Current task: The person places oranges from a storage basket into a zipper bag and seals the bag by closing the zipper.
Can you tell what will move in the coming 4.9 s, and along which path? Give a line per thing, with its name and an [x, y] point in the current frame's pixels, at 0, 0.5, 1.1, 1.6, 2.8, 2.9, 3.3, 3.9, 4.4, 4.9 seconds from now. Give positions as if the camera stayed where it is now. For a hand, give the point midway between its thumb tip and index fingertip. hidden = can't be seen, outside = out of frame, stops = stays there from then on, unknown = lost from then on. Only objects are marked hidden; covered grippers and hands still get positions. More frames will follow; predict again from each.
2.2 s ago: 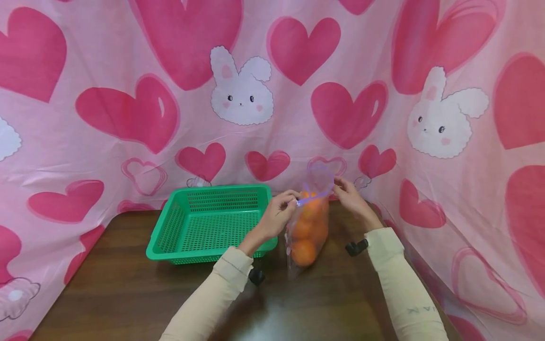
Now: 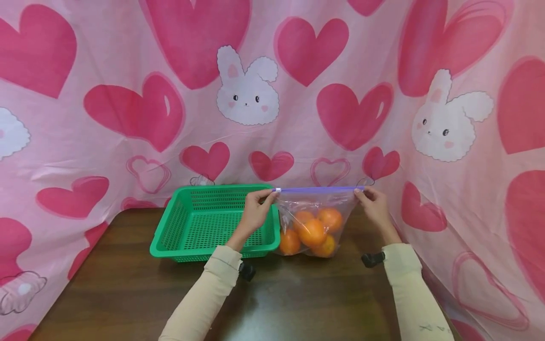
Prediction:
clear zipper bag of oranges: [313, 223] [310, 225] [313, 227] [317, 229] [314, 230] [314, 230] [313, 232] stops
left hand: [278, 195] [282, 196] [284, 202] [294, 209] [288, 207] [288, 207] [288, 207] [288, 208] [289, 206] [286, 204]
right hand: [357, 191] [315, 198] [323, 203] [326, 204] [323, 200] [323, 201] [318, 201] [309, 201] [306, 201] [290, 203]

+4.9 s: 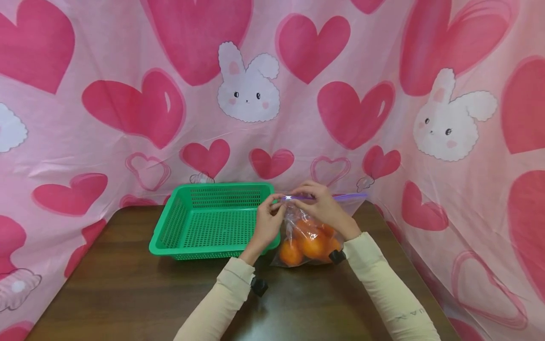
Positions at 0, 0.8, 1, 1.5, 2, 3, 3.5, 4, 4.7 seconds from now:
right hand: [290, 201] [287, 202] [288, 203] [292, 204] [294, 203] [305, 201] [307, 203] [311, 206] [314, 207]

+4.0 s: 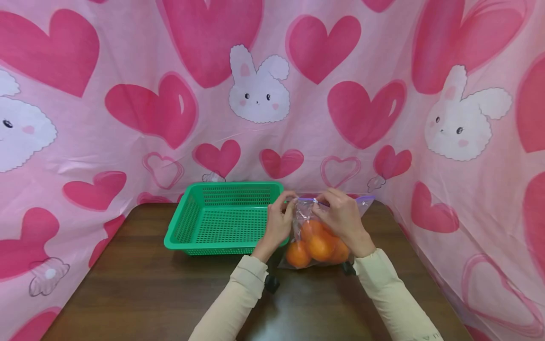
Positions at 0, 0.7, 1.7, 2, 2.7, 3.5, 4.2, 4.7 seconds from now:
left hand: [298, 200] [297, 200] [299, 200] [297, 200] [302, 201] [318, 200] stops
right hand: [319, 204] [322, 205] [325, 205] [330, 205] [332, 204] [333, 205] [338, 204] [346, 203]

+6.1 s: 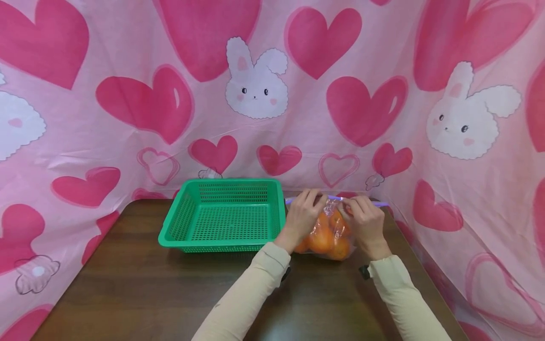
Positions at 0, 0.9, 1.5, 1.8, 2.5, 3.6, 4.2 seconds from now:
right hand: [345, 201] [348, 201] [349, 204] [352, 203] [354, 205] [360, 205] [367, 205]

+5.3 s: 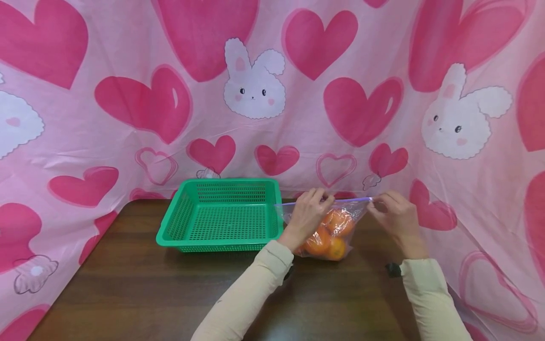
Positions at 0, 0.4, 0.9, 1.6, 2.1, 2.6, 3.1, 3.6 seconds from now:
clear zipper bag of oranges: [324, 228] [322, 227] [321, 225] [324, 226] [328, 243] [322, 236] [320, 231] [321, 231]
left hand: [333, 200] [317, 198] [290, 206] [293, 204] [295, 214] [287, 204] [283, 196] [284, 194]
right hand: [375, 201] [377, 203] [373, 198] [378, 198] [374, 207] [359, 202] [351, 199] [350, 200]

